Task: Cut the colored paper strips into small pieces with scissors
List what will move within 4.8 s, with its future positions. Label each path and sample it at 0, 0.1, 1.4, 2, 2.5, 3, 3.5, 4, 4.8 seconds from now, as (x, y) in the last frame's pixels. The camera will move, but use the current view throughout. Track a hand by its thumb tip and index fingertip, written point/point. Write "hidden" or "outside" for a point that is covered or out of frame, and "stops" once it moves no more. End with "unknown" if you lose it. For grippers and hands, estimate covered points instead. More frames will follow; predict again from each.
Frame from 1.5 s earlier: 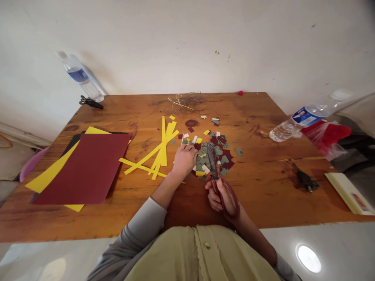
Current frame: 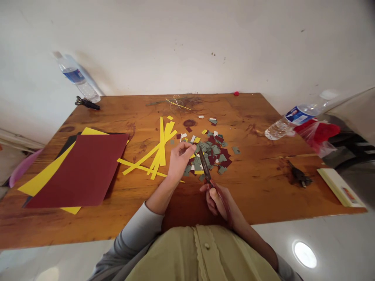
red-handled scissors: hidden hidden (207, 201) (207, 195) stops
left hand: (197, 145)/(194, 151) (201, 151)/(196, 155) (183, 166)/(191, 164) (194, 165)/(188, 167) (193, 165)/(185, 166) (194, 163)/(186, 164) (197, 162)/(187, 165) (195, 163)/(187, 165) (195, 164)/(187, 166)

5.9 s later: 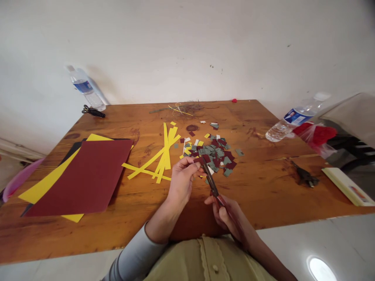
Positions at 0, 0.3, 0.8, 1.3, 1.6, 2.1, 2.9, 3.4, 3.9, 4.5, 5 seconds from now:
left hand: (205, 163)/(195, 166) (205, 164)/(196, 167) (205, 164)/(197, 167) (206, 165)/(199, 167) (206, 165)/(198, 168) (206, 165)/(198, 168) (207, 165)/(198, 169) (207, 166)/(198, 168) (207, 165)/(200, 167) (205, 164)/(197, 166) (200, 170)/(202, 163)
right hand: (215, 204)/(205, 206) (218, 206)/(205, 206) (215, 206)/(206, 208) (220, 207)/(206, 207) (216, 205)/(207, 207) (219, 206)/(209, 207) (219, 204)/(207, 207) (217, 204)/(209, 208) (220, 203)/(208, 207) (217, 198)/(210, 207) (226, 193)/(208, 206)

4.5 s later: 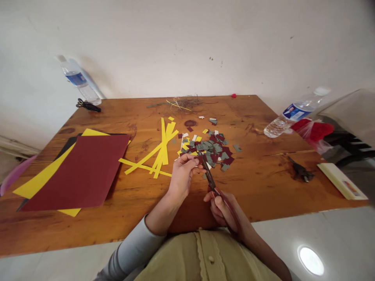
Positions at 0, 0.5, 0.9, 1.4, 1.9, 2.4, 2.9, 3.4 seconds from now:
red-handled scissors: (214, 189) (217, 186) (219, 185) (220, 183) (219, 182) (217, 182) (196, 174) (203, 161)
yellow paper strip with white back: (150, 169) (150, 169) (150, 169) (150, 169) (150, 174) (150, 179) (167, 156) (167, 182)
left hand: (202, 159)/(195, 161) (197, 165)/(200, 158) (196, 156)/(197, 147) (157, 163)/(160, 162) (164, 179)/(169, 185) (163, 182)/(167, 189) (164, 161)/(169, 164) (189, 182)/(194, 174)
right hand: (214, 193)/(207, 201) (222, 188)/(204, 200) (222, 187)/(207, 199) (223, 186)/(211, 197) (222, 184)/(211, 196) (217, 185)/(206, 197) (193, 174)/(187, 185) (190, 167)/(196, 173)

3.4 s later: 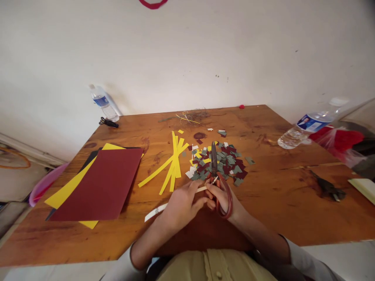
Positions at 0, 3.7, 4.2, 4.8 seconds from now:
red-handled scissors: (215, 176) (231, 189) (226, 193) (225, 186)
yellow paper strip with white back: (182, 198) (194, 172) (198, 172) (200, 167)
left hand: (201, 197)/(206, 188) (201, 166)/(204, 172) (205, 169)/(203, 180) (201, 169)/(202, 171)
right hand: (202, 182)/(208, 187) (220, 196)/(216, 186) (218, 203)/(214, 196) (218, 187)/(215, 190)

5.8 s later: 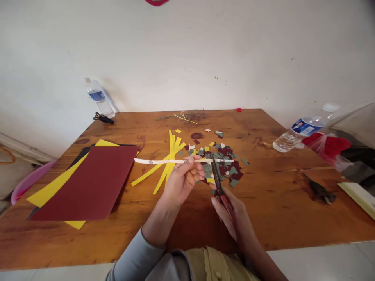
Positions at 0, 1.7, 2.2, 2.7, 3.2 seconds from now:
red-handled scissors: (220, 192) hidden (240, 199) (222, 196) (218, 192)
yellow paper strip with white back: (183, 162) (194, 160) (177, 161) (175, 163) (184, 161)
left hand: (198, 157)/(200, 159) (198, 158)/(197, 159) (194, 154)/(190, 154) (194, 156)/(191, 158) (206, 157)/(201, 159)

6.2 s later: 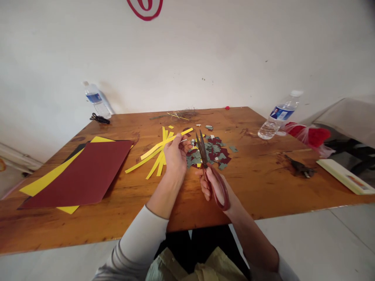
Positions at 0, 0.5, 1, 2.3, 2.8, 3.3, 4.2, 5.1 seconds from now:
yellow paper strip with white back: (168, 141) (170, 140) (171, 139) (187, 140) (185, 142) (178, 145) (173, 146) (173, 145)
right hand: (204, 167)/(198, 176) (190, 172)/(195, 179) (190, 171)/(198, 182) (197, 168)/(203, 180) (199, 169)/(203, 180) (205, 170)/(198, 181) (199, 174)/(196, 182) (198, 174)/(195, 181)

